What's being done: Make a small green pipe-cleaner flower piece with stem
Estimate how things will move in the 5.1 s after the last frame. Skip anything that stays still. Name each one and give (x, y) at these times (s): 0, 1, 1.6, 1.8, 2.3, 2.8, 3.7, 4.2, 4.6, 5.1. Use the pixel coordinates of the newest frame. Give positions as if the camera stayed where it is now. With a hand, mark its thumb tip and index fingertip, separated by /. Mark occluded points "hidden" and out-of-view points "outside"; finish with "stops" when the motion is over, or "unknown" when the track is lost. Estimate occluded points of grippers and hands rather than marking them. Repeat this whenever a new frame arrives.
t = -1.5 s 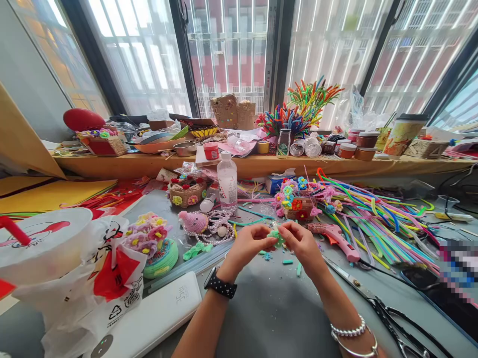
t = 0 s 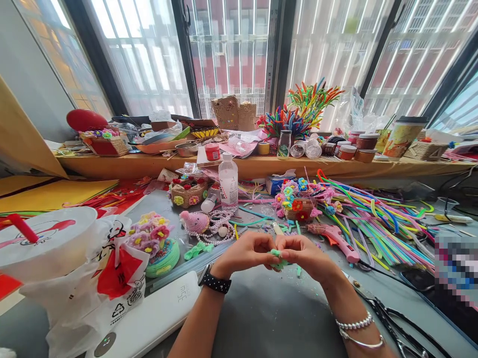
green pipe-cleaner flower with stem: (277, 259) (276, 224) (271, 237) (272, 239) (273, 239) (273, 240) (273, 235) (271, 232) stops
left hand: (282, 260)/(275, 257) (273, 226)/(270, 230) (279, 243)/(271, 244) (280, 246)/(271, 246) (282, 245)/(280, 241) (278, 244)/(272, 239) (277, 238)/(269, 237) (276, 237)/(270, 231) (276, 236)/(268, 234) (280, 237)/(269, 232)
right hand: (280, 253)/(282, 259) (286, 227)/(284, 228) (278, 235)/(279, 242) (277, 237)/(277, 244) (279, 235)/(277, 241) (278, 236)/(277, 243) (279, 232)/(275, 236) (279, 229)/(278, 237) (279, 229)/(273, 236) (276, 231)/(279, 241)

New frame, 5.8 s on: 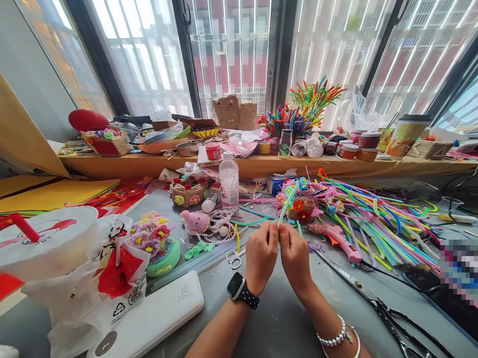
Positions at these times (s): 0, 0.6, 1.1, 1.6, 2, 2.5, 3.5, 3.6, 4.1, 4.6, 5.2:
right hand: (280, 228)/(275, 237) (282, 231)/(275, 238) (281, 230)/(276, 240) (281, 231)/(274, 239) (282, 231)/(278, 244) (286, 231)/(278, 242) (288, 227)/(288, 240) (287, 227)/(288, 237) (282, 226)/(278, 234) (286, 229)/(285, 242) (285, 224)/(277, 230)

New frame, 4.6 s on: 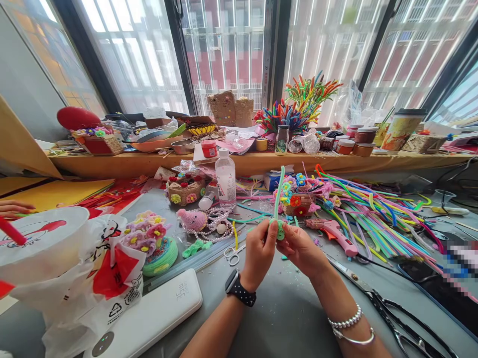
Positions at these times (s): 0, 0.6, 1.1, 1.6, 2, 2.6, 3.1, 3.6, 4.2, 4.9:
green pipe-cleaner flower with stem: (278, 226) (276, 225) (272, 224) (269, 218) (271, 224) (270, 224) (274, 223) (266, 219) (246, 207) (244, 206)
small silver scissors: (236, 253) (236, 253) (236, 253) (236, 253) (236, 253) hidden hidden hidden (245, 266) (261, 253)
left hand: (276, 225)/(275, 241) (273, 224)/(271, 239) (264, 219)/(265, 238) (272, 224)/(273, 237) (264, 220)/(265, 235) (268, 217)/(272, 225) (275, 226)/(274, 224) (264, 216)/(265, 219) (247, 211)/(244, 209) (247, 211)/(241, 206)
right hand: (282, 225)/(282, 238) (281, 220)/(274, 227) (277, 225)/(280, 240) (276, 225)/(273, 238) (284, 221)/(277, 236) (278, 227)/(276, 224) (284, 223)/(281, 222) (275, 228)/(271, 222) (245, 273)/(248, 268) (260, 254)/(264, 252)

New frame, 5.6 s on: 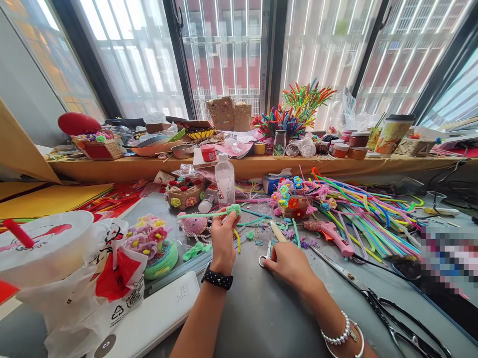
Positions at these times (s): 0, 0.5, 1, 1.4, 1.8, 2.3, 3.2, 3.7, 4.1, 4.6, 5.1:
green pipe-cleaner flower with stem: (233, 210) (236, 210) (246, 213) (267, 224) (268, 226) (259, 216) (251, 213) stops
small silver scissors: (267, 254) (263, 258) (272, 226) (282, 225) (285, 223) (286, 221) (265, 234) stops
left hand: (236, 211)/(229, 210) (238, 210)/(235, 210) (250, 214)/(245, 212) (271, 227)/(269, 222) (270, 226)/(270, 223) (261, 219)/(258, 213) (253, 214)/(243, 210) (255, 216)/(242, 200) stops
right hand: (267, 260)/(273, 263) (277, 264)/(274, 267) (267, 233)/(274, 243) (275, 228)/(273, 229) (276, 227)/(275, 229) (277, 224)/(275, 238) (259, 239)/(272, 253) (257, 245)/(273, 253) (259, 243)/(274, 254) (258, 241)/(270, 256) (261, 245)/(278, 254)

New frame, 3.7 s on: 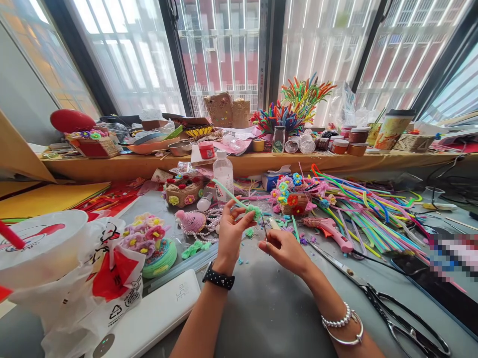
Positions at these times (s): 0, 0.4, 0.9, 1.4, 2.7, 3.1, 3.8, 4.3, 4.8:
left hand: (254, 213)/(241, 197) (254, 213)/(241, 197) (252, 212)/(239, 197) (254, 213)/(239, 198) (255, 214)/(248, 206) (256, 215)/(250, 209) (254, 212)/(250, 208) (251, 210)/(245, 209) (252, 210)/(242, 206)

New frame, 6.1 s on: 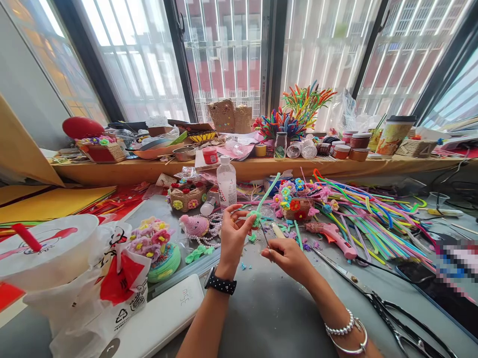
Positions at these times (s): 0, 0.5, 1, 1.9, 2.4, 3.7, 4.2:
small silver scissors: (266, 241) (266, 239) (268, 236) (270, 232) (269, 235) (266, 235) (266, 236)
left hand: (255, 216)/(241, 207) (255, 216)/(241, 207) (259, 218)/(247, 210) (256, 216)/(246, 211) (256, 217)/(244, 206) (253, 215)/(251, 209) (256, 216)/(252, 216)

